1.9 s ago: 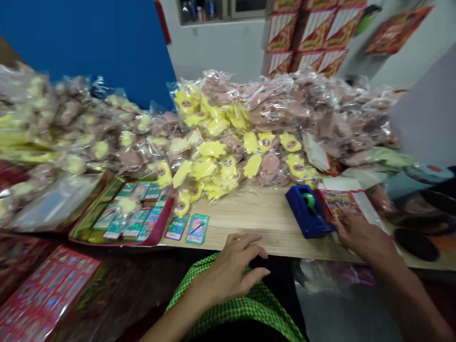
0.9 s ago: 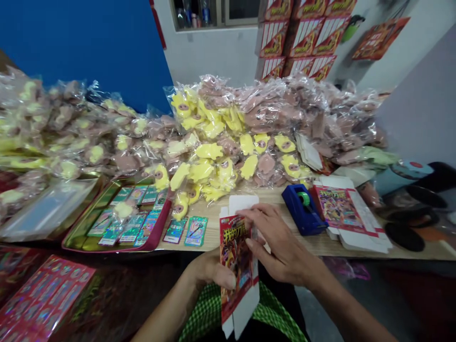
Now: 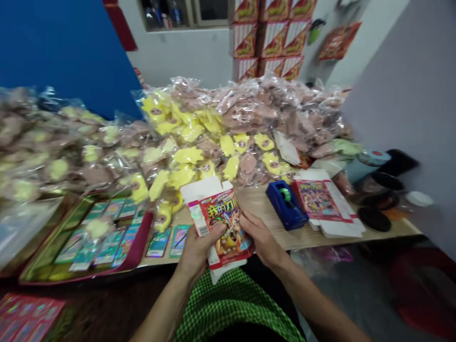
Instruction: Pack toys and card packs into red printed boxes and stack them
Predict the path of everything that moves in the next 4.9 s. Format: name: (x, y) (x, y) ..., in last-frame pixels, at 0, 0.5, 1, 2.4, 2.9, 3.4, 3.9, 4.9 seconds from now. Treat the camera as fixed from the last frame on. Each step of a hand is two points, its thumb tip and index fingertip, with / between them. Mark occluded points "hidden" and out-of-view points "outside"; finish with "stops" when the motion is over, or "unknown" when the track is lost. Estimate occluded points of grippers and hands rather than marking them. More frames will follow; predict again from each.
red printed box: (223, 228) (217, 255) (216, 282) (210, 228) (230, 239) (232, 232) (236, 234) (230, 241)
blue tape dispenser: (286, 204) (286, 204) (286, 204) (286, 204) (280, 193) (281, 198) stops
left hand: (226, 226)/(224, 216) (207, 234)/(195, 220) (199, 245)/(202, 237) (194, 229)/(197, 220) (210, 228)/(216, 220) (215, 223)/(219, 216) (215, 222)/(220, 215) (211, 228)/(218, 222)
right hand: (235, 219)/(225, 216) (228, 226)/(228, 215) (226, 240)/(227, 238) (287, 224)/(283, 208) (281, 207)/(293, 184) (294, 197)/(288, 189) (323, 184)/(315, 181) unknown

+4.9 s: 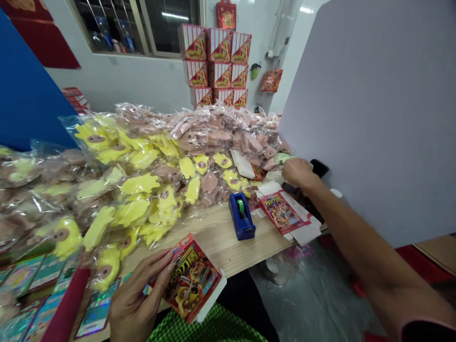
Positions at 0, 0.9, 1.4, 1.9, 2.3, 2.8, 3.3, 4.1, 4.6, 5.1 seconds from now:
red printed box: (191, 278) (184, 235) (183, 237) (182, 234) (182, 230) (183, 228) (169, 242) (204, 257) (204, 257) (193, 250)
blue tape dispenser: (242, 215) (242, 215) (242, 215) (242, 215) (242, 215) (242, 215) (242, 215) (262, 213) (259, 224) (259, 224)
bagged pink toy: hidden hidden hidden hidden hidden hidden hidden hidden (220, 191) (226, 224)
left hand: (167, 269)/(175, 260) (175, 252)/(182, 244) (174, 236)/(179, 231) (175, 238)/(179, 231) (172, 240)/(177, 233) (171, 240)/(177, 231) (162, 226)/(160, 225) (209, 286)/(204, 248) (212, 285)/(202, 240) (202, 275)/(191, 233)

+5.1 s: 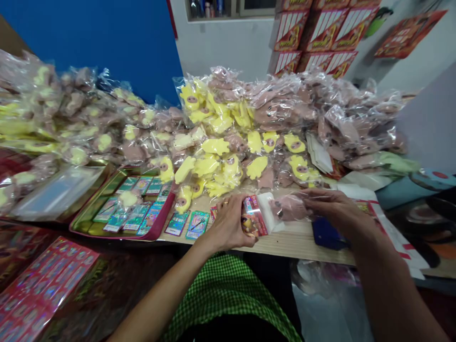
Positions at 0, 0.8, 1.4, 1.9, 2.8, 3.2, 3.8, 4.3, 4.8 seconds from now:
red printed box: (249, 215) (262, 224) (260, 223) (260, 223) (272, 208) (254, 206) (251, 201) (250, 207) (253, 212)
small bunch of trading cards: (197, 225) (197, 225) (200, 224) (198, 229) (292, 192) (263, 195) (252, 187) hidden hidden
left hand: (254, 238)/(253, 200) (248, 229)/(245, 213) (167, 249)/(178, 238) (165, 242)/(176, 236) (275, 231)/(260, 188) (269, 222)/(235, 189) (269, 214)/(232, 185) (251, 209)/(238, 194) (245, 217)/(247, 208)

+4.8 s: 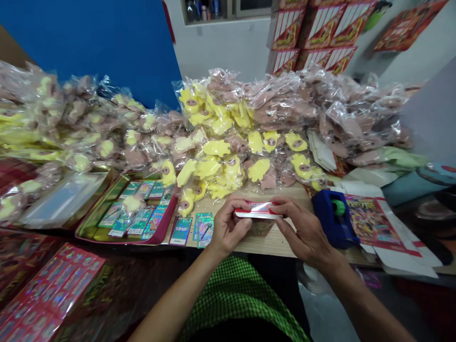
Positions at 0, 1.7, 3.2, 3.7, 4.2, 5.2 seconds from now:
red printed box: (256, 214) (283, 215) (235, 204) (143, 200) (71, 197) (71, 197)
red printed box: hidden hidden hidden hidden (324, 182) (268, 248)
left hand: (248, 220)/(250, 210) (271, 220)/(278, 217) (233, 192)/(230, 185) unknown
right hand: (278, 217)/(271, 214) (343, 235)/(347, 249) unknown

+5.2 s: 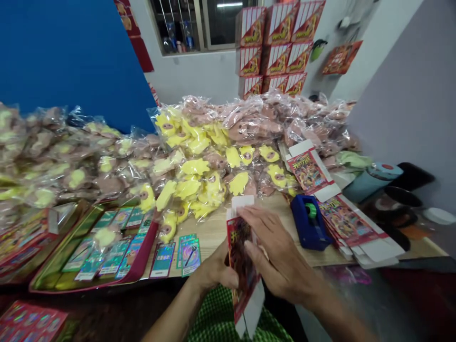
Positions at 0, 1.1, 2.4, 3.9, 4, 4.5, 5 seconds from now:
red printed box: (244, 266) (235, 285) (228, 311) (241, 226) (243, 225) (244, 222) (245, 221)
left hand: (240, 284)/(250, 230) (218, 252)/(209, 235) (219, 284)/(224, 272) (235, 231)/(242, 225) (235, 230)/(242, 225) (236, 233)/(242, 229) (237, 233)/(242, 224)
right hand: (249, 246)/(236, 223) (245, 252)/(239, 235) (241, 277)/(239, 285) (319, 233)/(320, 237) (316, 229)/(320, 236) (312, 250)/(312, 250) (240, 225)/(247, 199)

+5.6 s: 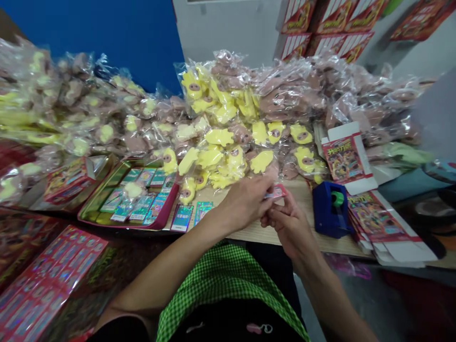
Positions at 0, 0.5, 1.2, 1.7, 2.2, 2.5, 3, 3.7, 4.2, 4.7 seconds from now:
red printed box: (275, 195) (255, 167) (258, 218) (258, 218) (258, 218) (273, 210) (253, 202) (266, 195) (273, 195) (262, 191)
bagged pink toy: hidden hidden hidden hidden hidden hidden (290, 180) (309, 173) (278, 174) hidden
small bunch of trading cards: (203, 213) (204, 217) (206, 222) (204, 223) (262, 193) (299, 200) hidden hidden hidden hidden
left hand: (274, 196)/(269, 198) (222, 168)/(220, 156) (179, 235)/(191, 218) (175, 238)/(184, 231) (252, 204)/(245, 187) (277, 233)/(272, 194) (266, 213)/(245, 183) (270, 214)/(254, 177) (284, 215)/(255, 169) (273, 203)/(241, 174)
right hand: (266, 210)/(271, 188) (214, 240)/(201, 220) (216, 239)/(205, 226) (218, 237)/(205, 230) (269, 192)/(268, 197) (307, 194)/(300, 182) (274, 178)/(270, 168) (327, 169)/(319, 172) (305, 174)/(298, 181) (287, 194)/(286, 180)

